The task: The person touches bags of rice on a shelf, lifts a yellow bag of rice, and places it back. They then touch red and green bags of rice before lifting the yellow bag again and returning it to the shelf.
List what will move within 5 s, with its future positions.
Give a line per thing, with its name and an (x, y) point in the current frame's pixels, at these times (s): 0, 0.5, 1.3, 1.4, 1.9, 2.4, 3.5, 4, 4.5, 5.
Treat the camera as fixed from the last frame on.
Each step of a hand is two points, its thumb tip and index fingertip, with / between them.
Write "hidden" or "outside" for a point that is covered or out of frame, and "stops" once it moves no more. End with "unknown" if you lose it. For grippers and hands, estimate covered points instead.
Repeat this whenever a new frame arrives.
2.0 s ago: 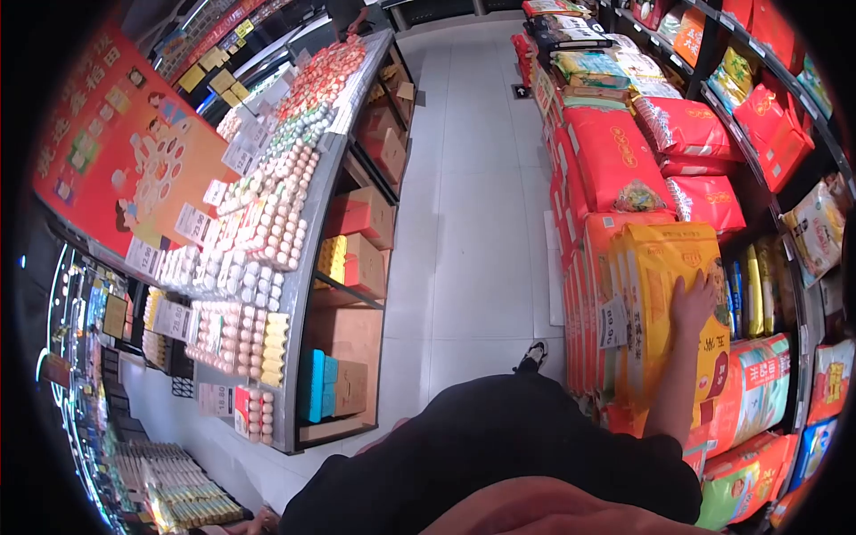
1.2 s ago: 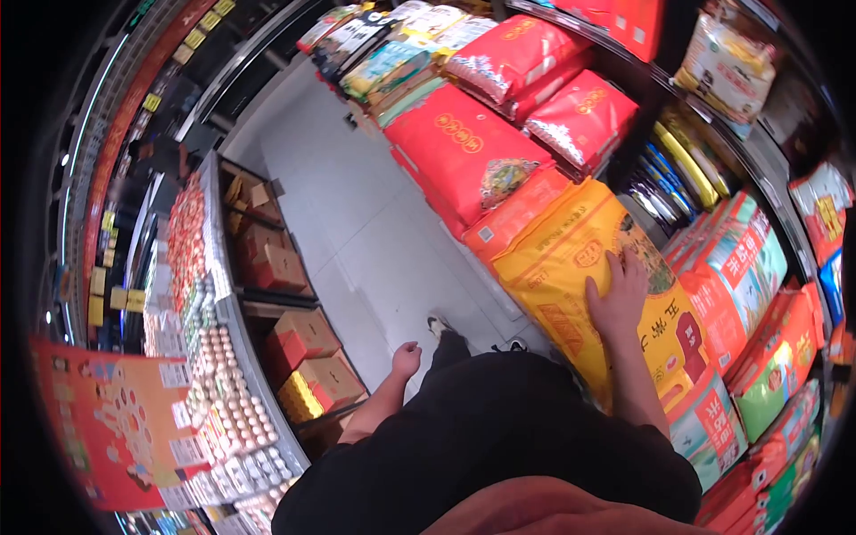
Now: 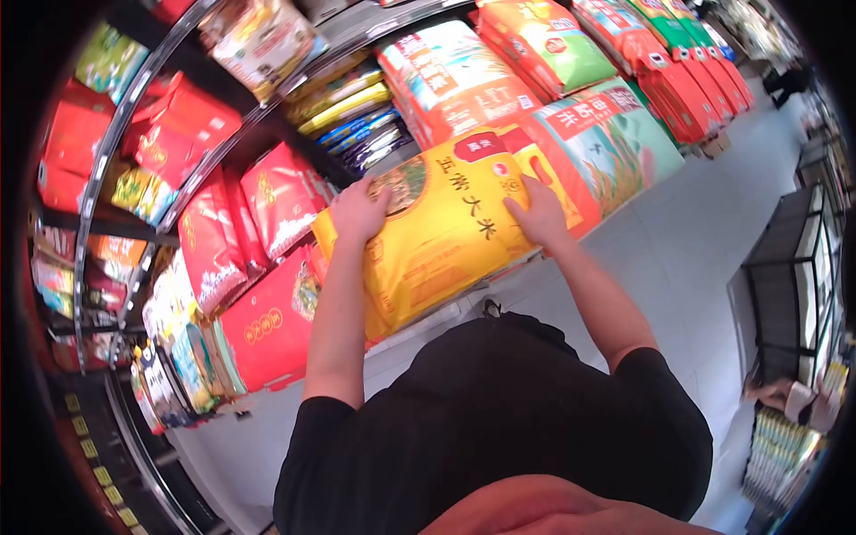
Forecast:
left hand: (388, 191)/(371, 180) (389, 191)/(373, 180) (384, 194)/(372, 179) (384, 194)/(373, 178) (384, 200)/(372, 184) (412, 334)/(403, 291) (407, 329)/(402, 293) unknown
right hand: (508, 203)/(526, 177) (512, 203)/(531, 180) (493, 231)/(527, 217) (486, 234)/(523, 219) (490, 225)/(523, 207) (474, 240)/(503, 215) (438, 282)/(451, 252) stops

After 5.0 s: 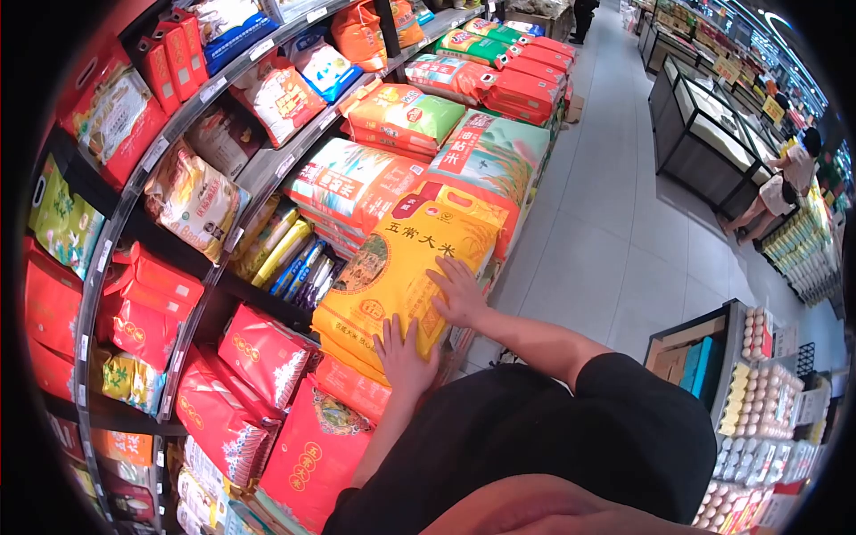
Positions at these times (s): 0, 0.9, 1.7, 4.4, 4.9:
right hand: (436, 300)/(431, 271) (436, 299)/(431, 271) (490, 309)/(491, 287) (645, 274)/(646, 280) (634, 264)/(636, 271)

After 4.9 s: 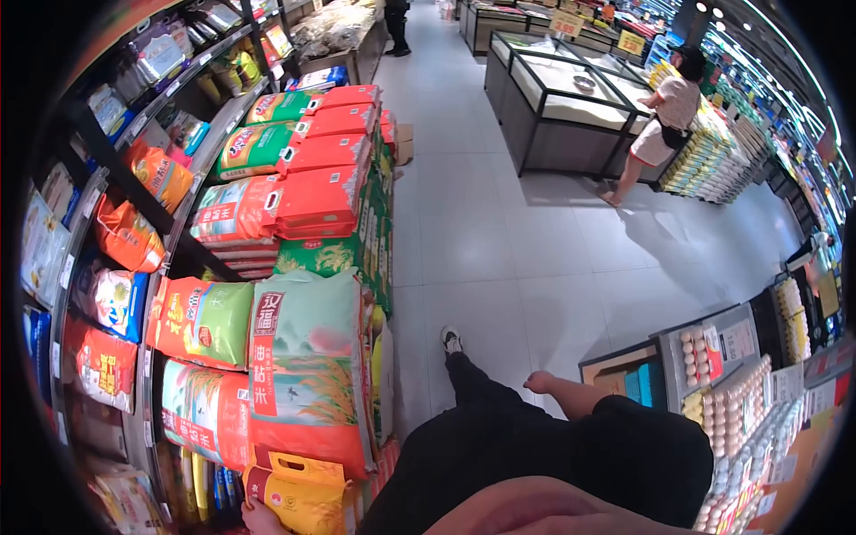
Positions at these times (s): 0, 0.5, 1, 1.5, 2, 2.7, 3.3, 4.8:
left hand: (251, 497)/(248, 505) (248, 500)/(238, 503) (250, 512)/outside (246, 511)/(248, 534) (243, 508)/(247, 534) (289, 488)/(273, 507) (554, 408)/(565, 407) (570, 483)/(575, 474)
right hand: (523, 385)/(529, 384) (495, 316)/(504, 317) (381, 267)/(378, 256) (301, 311)/(290, 296) (302, 308)/(292, 293) (303, 312)/(291, 297) (315, 387)/(287, 385) outside

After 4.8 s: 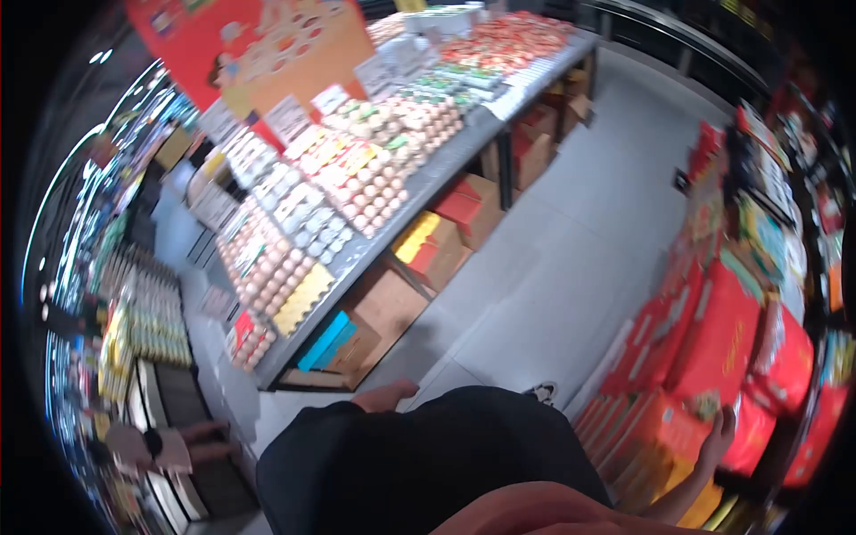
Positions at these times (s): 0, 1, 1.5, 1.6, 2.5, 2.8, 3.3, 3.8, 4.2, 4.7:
left hand: (419, 390)/(412, 387) (517, 282)/(508, 288) (565, 206)/(554, 209) (572, 229)/(563, 236) (617, 169)/(609, 175) (604, 138)/(598, 141) (612, 122)/(611, 126) (639, 99)/(636, 100) (645, 96)/(641, 99) (651, 70)/(649, 72)
right hand: (722, 415)/(727, 406) (683, 282)/(692, 282) (687, 225)/(693, 225) (692, 220)/(697, 219) (693, 187)/(695, 192) (695, 187)/(698, 193) (684, 162)/(686, 169) (707, 126)/(707, 131) (699, 145)/(702, 153) (698, 98)/(700, 104)

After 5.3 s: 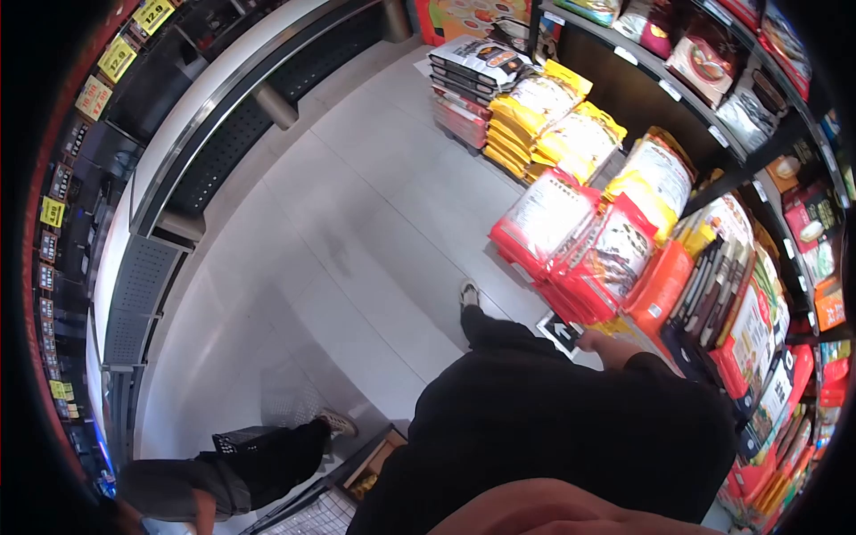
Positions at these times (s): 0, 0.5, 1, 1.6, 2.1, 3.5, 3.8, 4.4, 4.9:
left hand: (429, 422)/(428, 425) (355, 293)/(354, 295) (345, 281)/(347, 285) (306, 156)/(309, 154) (316, 126)/(315, 130) (430, 25)/(433, 28) (442, 24)/(448, 27) (458, 26)/(477, 29) (455, 34)/(477, 34)
right hand: (573, 345)/(581, 343) (475, 224)/(481, 226) (491, 199)/(502, 207) (425, 137)/(435, 143) (440, 100)/(447, 108) (403, 87)/(402, 97) (426, 48)/(428, 57) (363, 41)/(359, 46) (350, 53)/(347, 59)

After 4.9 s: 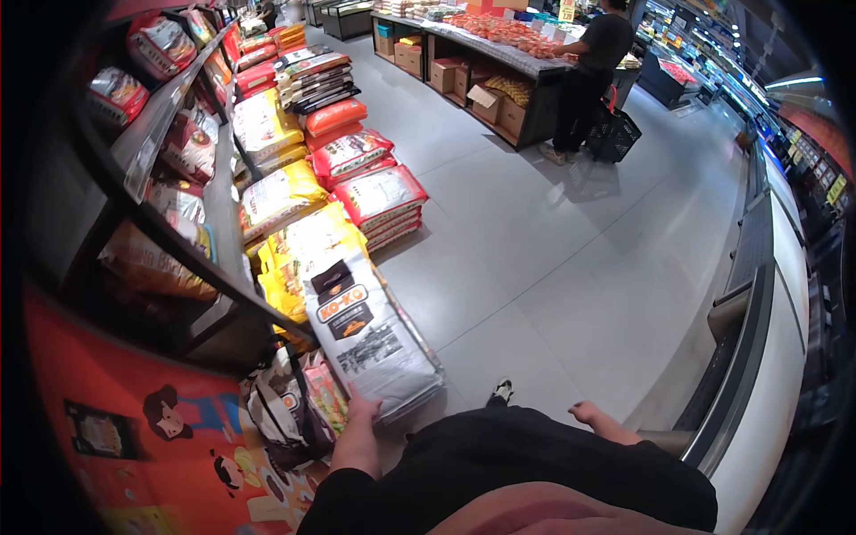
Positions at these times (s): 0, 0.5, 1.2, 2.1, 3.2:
left hand: (381, 403)/(347, 384) (448, 388)/(425, 382) (457, 336)/(442, 334) (410, 272)/(407, 281) (444, 166)/(437, 170)
right hand: (568, 411)/(572, 410) (595, 365)/(596, 367) (589, 374)/(590, 380) (525, 230)/(529, 233) (540, 200)/(542, 207)

